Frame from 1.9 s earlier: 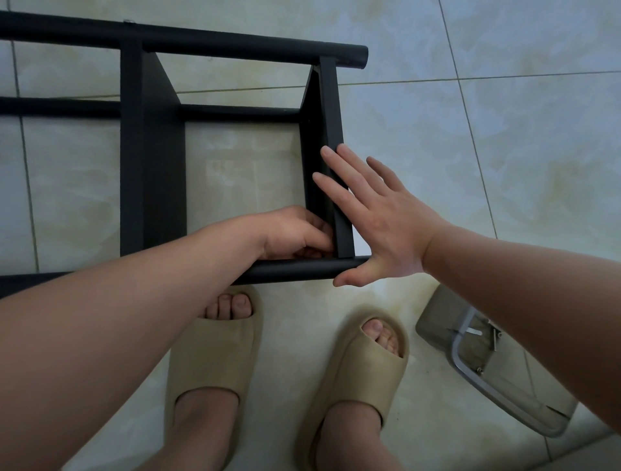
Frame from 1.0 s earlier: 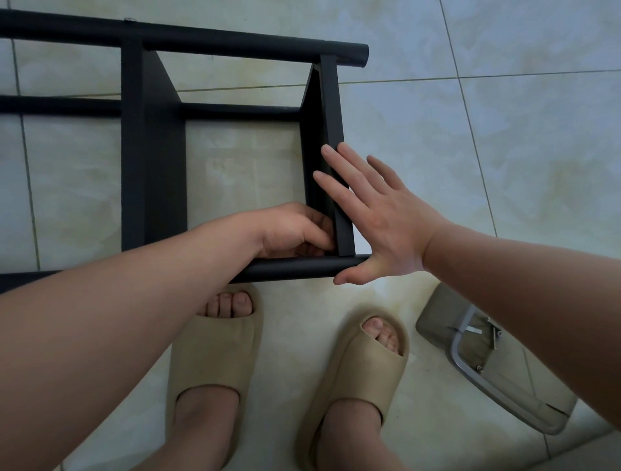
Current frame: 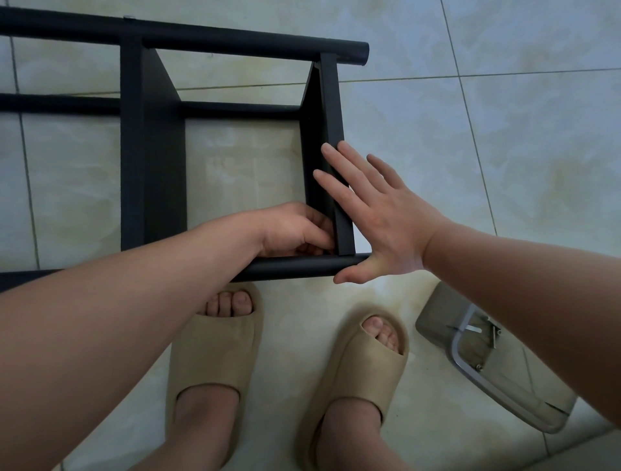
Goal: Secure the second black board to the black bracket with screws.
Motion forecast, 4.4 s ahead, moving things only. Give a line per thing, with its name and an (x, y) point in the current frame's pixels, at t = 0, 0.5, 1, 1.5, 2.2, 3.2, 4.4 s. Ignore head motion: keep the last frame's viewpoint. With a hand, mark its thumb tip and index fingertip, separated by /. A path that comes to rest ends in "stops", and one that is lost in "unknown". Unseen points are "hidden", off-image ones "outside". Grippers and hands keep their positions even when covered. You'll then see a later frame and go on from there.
black shelf rack with boards: (153, 142) (153, 142) (153, 142) (169, 147) (183, 205) (153, 134) (132, 152)
left hand: (325, 251)/(335, 250) (333, 252)/(330, 252) (326, 250)/(331, 249) (299, 247)/(295, 254) (234, 51)/(215, 45) (171, 260)/(186, 217) (515, 322)/(532, 297)
right hand: (328, 273)/(323, 167) (328, 273)/(323, 167) (328, 273)/(323, 168) (327, 275)/(323, 171) (318, 118)/(339, 25) (400, 215)/(392, 120) (600, 387)/(577, 330)

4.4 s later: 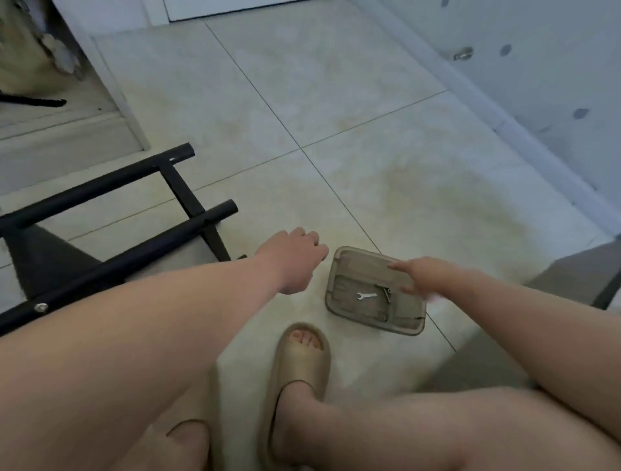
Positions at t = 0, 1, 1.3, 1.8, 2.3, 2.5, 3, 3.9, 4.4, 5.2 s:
black shelf rack with boards: (63, 267) (63, 267) (63, 267) (63, 267) (63, 267) (63, 267) (114, 256) (141, 279) (141, 280) (138, 287)
silver screw: hidden hidden (376, 301) (365, 277) (350, 244) (300, 215) (230, 274) (281, 347) (274, 345) (269, 345)
left hand: (309, 264)/(321, 250) (338, 316)/(334, 307) (338, 315)/(336, 302) (336, 316)/(334, 304) (285, 251)/(293, 241) (210, 219)/(212, 193) (148, 283)/(169, 265) (268, 300)/(264, 319) (271, 301)/(266, 317) (271, 306)/(268, 324)
right hand: (404, 286)/(387, 261) (388, 292)/(383, 292) (382, 298)/(381, 294) (380, 307)/(375, 304) (357, 254)/(354, 252) (314, 224)/(306, 225) (254, 281)/(243, 279) (295, 352)/(291, 350) (286, 352)/(283, 353) (281, 344)/(277, 346)

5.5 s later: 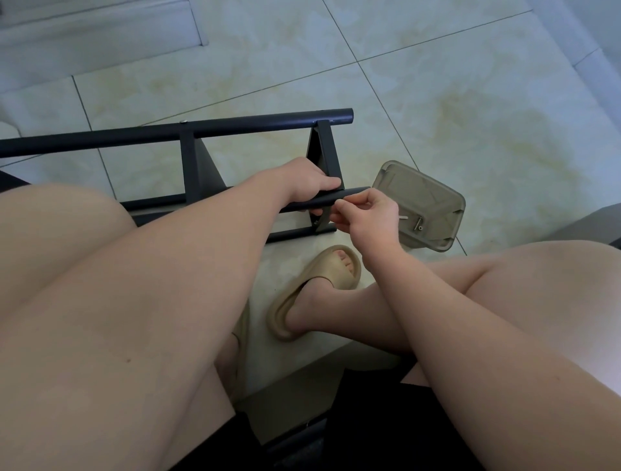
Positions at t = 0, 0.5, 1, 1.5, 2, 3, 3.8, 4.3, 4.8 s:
black shelf rack with boards: (201, 176) (199, 171) (164, 143) (166, 117) stops
small metal nut: (420, 228) (420, 228) (420, 228) (420, 228) (420, 228) hidden hidden hidden (288, 81)
left hand: (337, 182)/(329, 200) (331, 170)/(318, 186) (295, 126)/(286, 145) (344, 98)/(340, 102) (391, 185)/(390, 182) (383, 219)/(376, 217) (380, 219)/(375, 216) (388, 143)/(384, 148) (259, 76)/(282, 122)
right hand: (340, 208)/(346, 207) (340, 191)/(348, 189) (305, 143)/(314, 133) (381, 156)/(376, 121) (436, 204)/(431, 196) (428, 221)/(423, 219) (418, 237)/(414, 238) (413, 162)/(410, 161) (293, 82)/(288, 79)

